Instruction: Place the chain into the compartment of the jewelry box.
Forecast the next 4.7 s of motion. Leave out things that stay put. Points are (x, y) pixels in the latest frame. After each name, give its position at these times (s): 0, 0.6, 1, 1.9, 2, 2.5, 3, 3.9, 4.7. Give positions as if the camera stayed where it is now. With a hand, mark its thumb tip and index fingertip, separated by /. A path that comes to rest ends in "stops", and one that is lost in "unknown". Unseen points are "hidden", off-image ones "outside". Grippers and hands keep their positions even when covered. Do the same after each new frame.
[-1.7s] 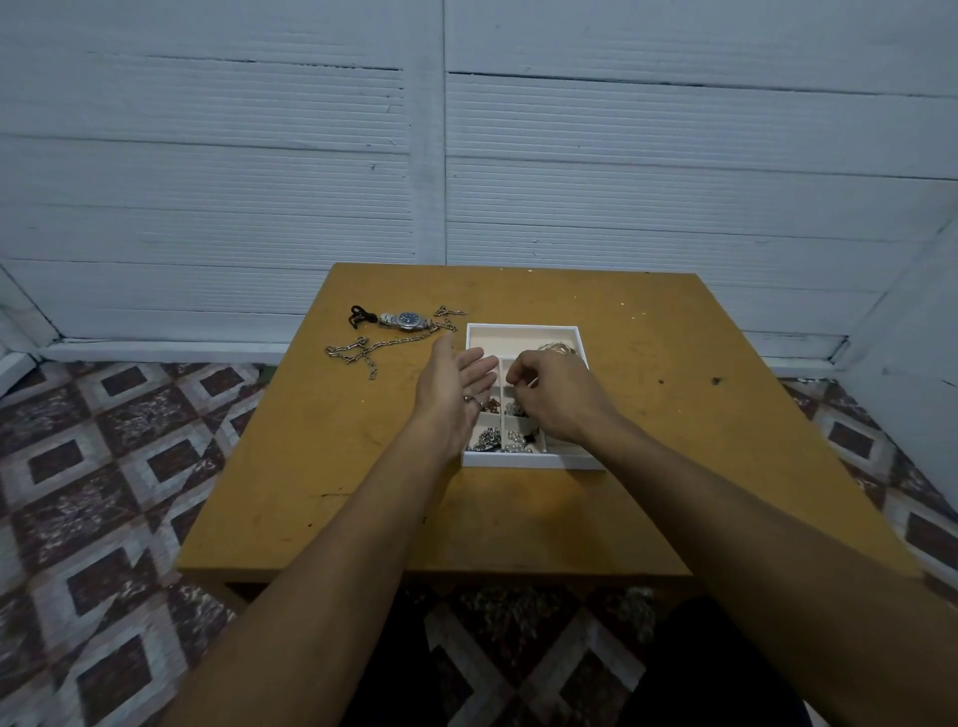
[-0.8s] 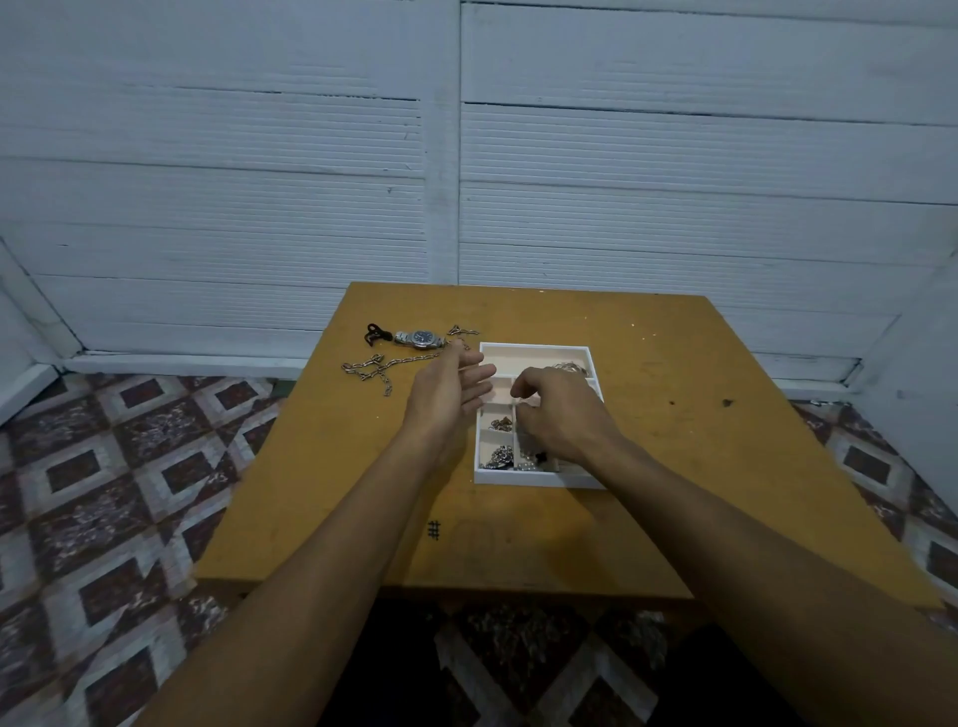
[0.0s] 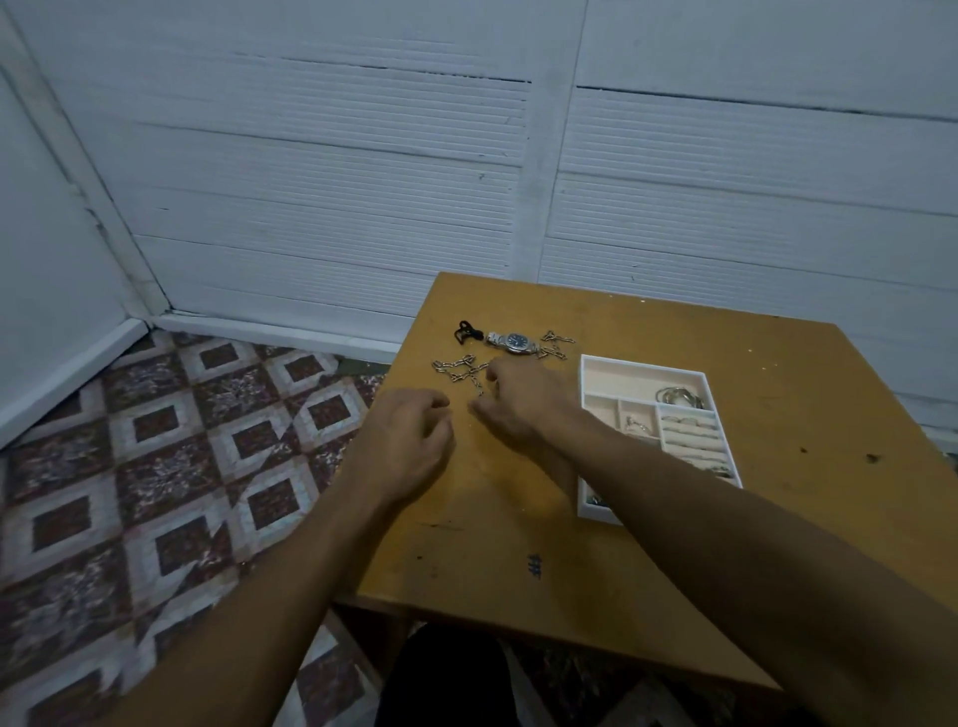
silver link chain: (467, 369) (489, 377) (494, 381) (493, 391) (476, 399) (493, 375) (499, 351) (440, 349) (447, 390)
left hand: (450, 409)/(445, 396) (458, 403)/(462, 400) (488, 389)/(494, 426) (491, 333)/(469, 363) (480, 307)/(467, 341) (452, 254)/(473, 265) (403, 305)/(405, 321) (432, 315)/(460, 321) (422, 267)/(447, 297)
right hand: (468, 397)/(489, 376) (495, 396)/(501, 386) (490, 409)/(504, 402) (483, 418)/(483, 427) (485, 420)/(483, 414) (497, 413)/(485, 431) (557, 336)/(537, 360) (507, 395)/(482, 392) (527, 363)/(525, 388)

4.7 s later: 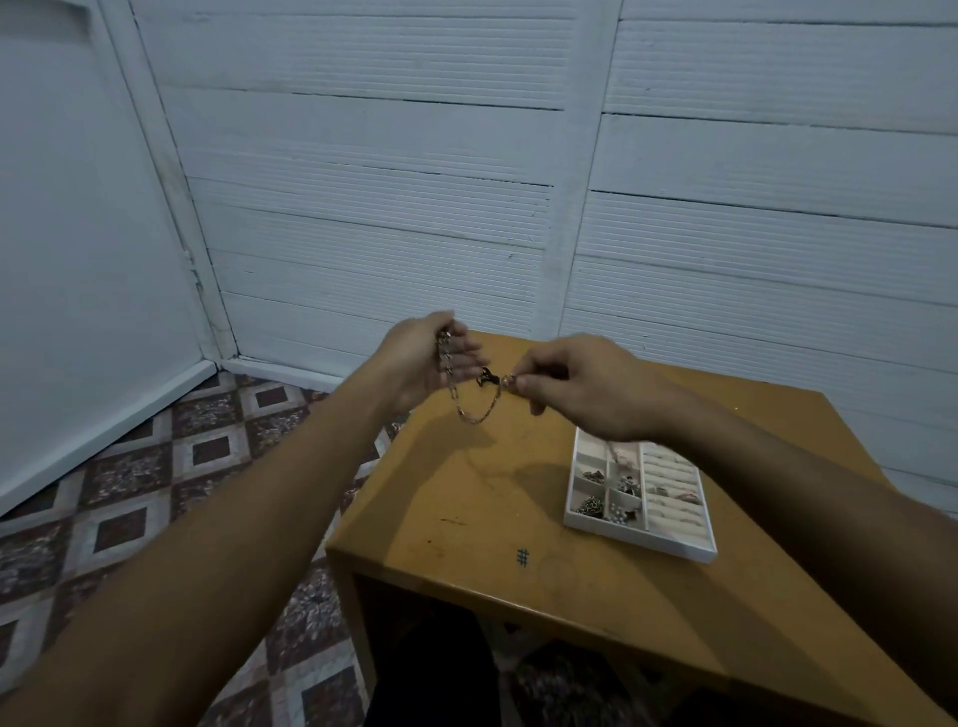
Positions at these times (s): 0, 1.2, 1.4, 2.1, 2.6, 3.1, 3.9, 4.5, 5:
silver link chain: (464, 408) (498, 403) (494, 387) (510, 435) (546, 435) (543, 446) (550, 434) (559, 442) (574, 452)
left hand: (452, 314)/(467, 334) (494, 369)/(530, 380) (478, 349)/(513, 347) (496, 325)/(510, 353) (563, 395)/(559, 443) (542, 389)/(577, 412) (559, 370)/(570, 442) (590, 372)/(581, 457) (613, 381)/(606, 469)
right hand: (515, 374)/(513, 393) (532, 328)/(545, 332) (512, 392)/(519, 391) (555, 434)/(549, 436) (564, 408)/(571, 407) (559, 417)/(558, 416) (579, 415)/(572, 395) (579, 440)/(577, 434) (603, 445)/(605, 441)

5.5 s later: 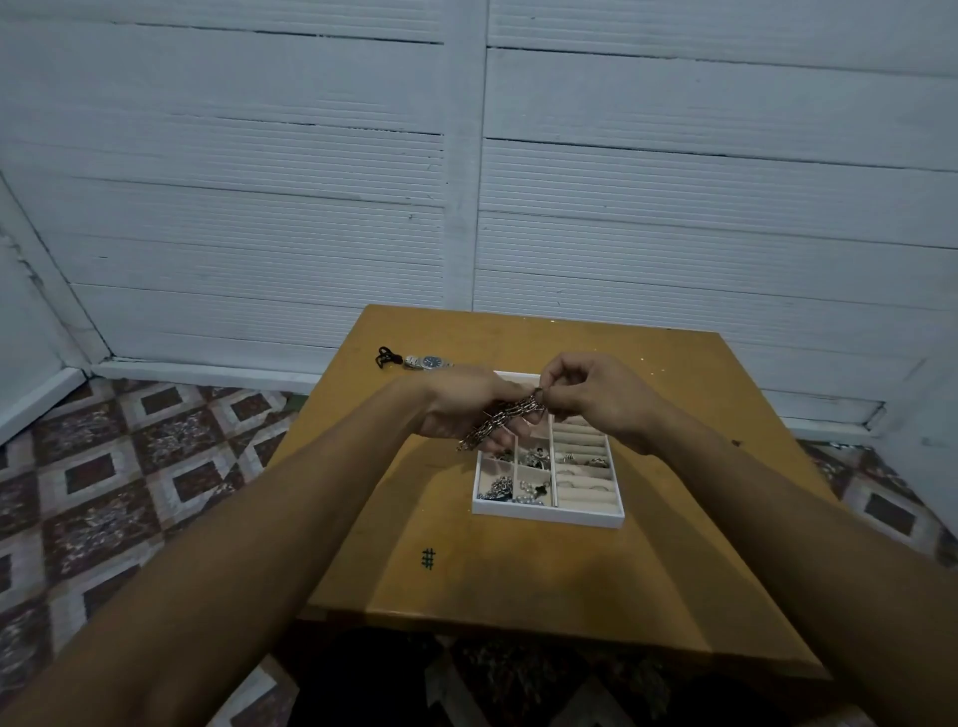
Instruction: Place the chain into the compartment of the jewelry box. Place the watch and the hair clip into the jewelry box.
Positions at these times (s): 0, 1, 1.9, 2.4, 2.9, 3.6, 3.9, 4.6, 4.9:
silver link chain: (503, 418) (534, 367) (535, 376) (528, 373) (526, 370) (488, 366) hidden hidden hidden
black hair clip: (388, 358) (388, 358) (388, 358) (388, 358) (388, 358) (388, 358) (388, 358) (398, 346) (485, 389)
left hand: (530, 389)/(535, 422) (517, 374)/(525, 369) (530, 391)/(524, 384) (525, 388)/(510, 381) (518, 379)/(511, 375) (455, 382)/(448, 383) (378, 397)/(375, 397) (394, 410)/(393, 408) (470, 418)/(464, 393)
right hand: (542, 400)/(543, 396) (549, 374)/(550, 373) (552, 392)/(544, 388) (535, 388)/(545, 384) (535, 388)/(546, 387) (500, 367)/(493, 368) (406, 352)/(409, 341) (401, 340)/(407, 339) (491, 380)/(493, 376)

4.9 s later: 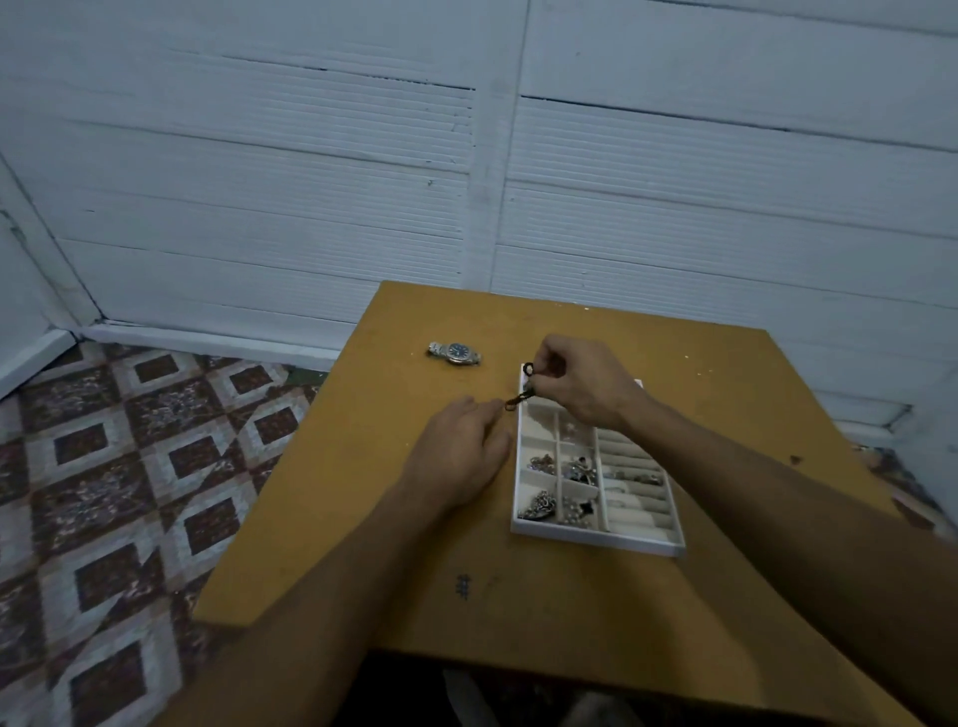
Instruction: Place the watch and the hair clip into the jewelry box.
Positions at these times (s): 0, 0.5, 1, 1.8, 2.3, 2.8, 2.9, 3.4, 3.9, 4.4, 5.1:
black hair clip: (524, 388) (538, 409) (533, 417) (532, 422) stops
silver wristwatch: (457, 354) (457, 354) (457, 354) (457, 354) (457, 354) (442, 350) (441, 351) (470, 345) (573, 379) (571, 383) (567, 394)
left hand: (509, 423)/(500, 392) (523, 433)/(519, 441) (522, 433)/(520, 444) (530, 442)/(520, 412) (488, 403)/(480, 366) (439, 399)/(434, 367) (437, 399)/(434, 374) (456, 403)/(451, 378) (551, 398)/(541, 350) (555, 391)/(541, 381) (546, 395)/(539, 381)
right hand: (534, 381)/(537, 376) (551, 409)/(539, 394) (540, 415)/(548, 417) (531, 412)/(526, 408) (535, 383)/(528, 373) (439, 345)/(457, 348) (437, 350)/(456, 347) (458, 360)/(475, 345) (570, 376)/(570, 379) (564, 379)/(566, 382) (571, 395)/(571, 386)

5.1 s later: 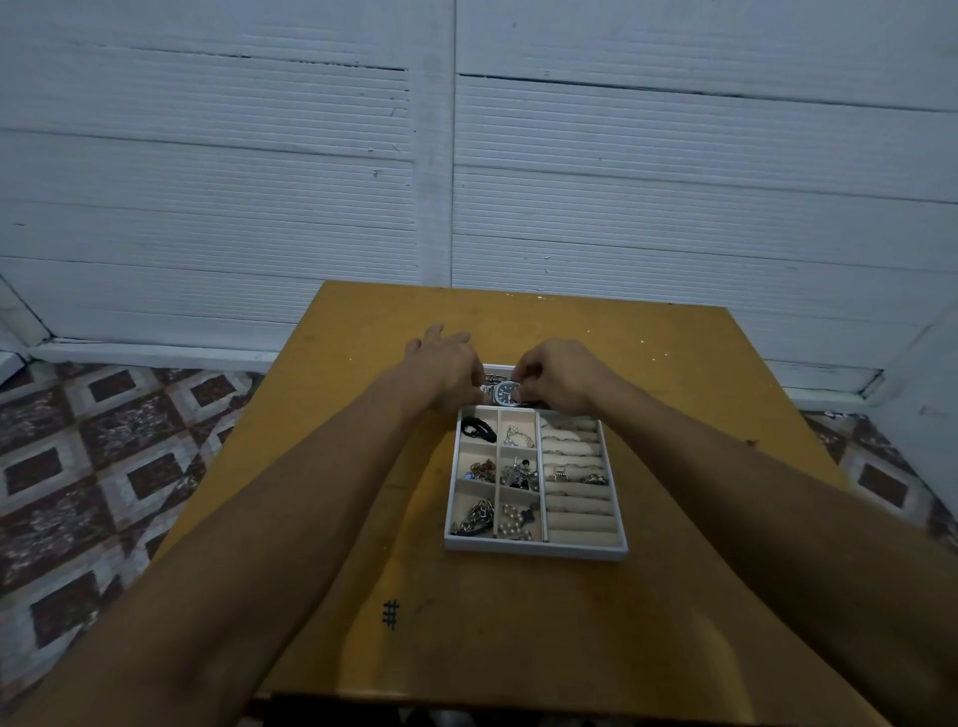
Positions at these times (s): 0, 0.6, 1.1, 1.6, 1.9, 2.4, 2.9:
white jewelry box: (536, 460) (536, 460) (536, 460) (536, 460) (530, 456) (534, 456) (532, 438)
left hand: (487, 394)/(481, 379) (484, 386)/(470, 380) (484, 383)/(471, 382) (466, 387)/(466, 363) (455, 442)/(445, 402) (457, 466)/(457, 442) (457, 442)/(463, 429)
right hand: (511, 393)/(513, 383) (519, 399)/(518, 387) (532, 396)/(525, 394) (581, 399)/(570, 380) (608, 468)/(612, 445) (616, 489)/(606, 464) (611, 465)/(607, 443)

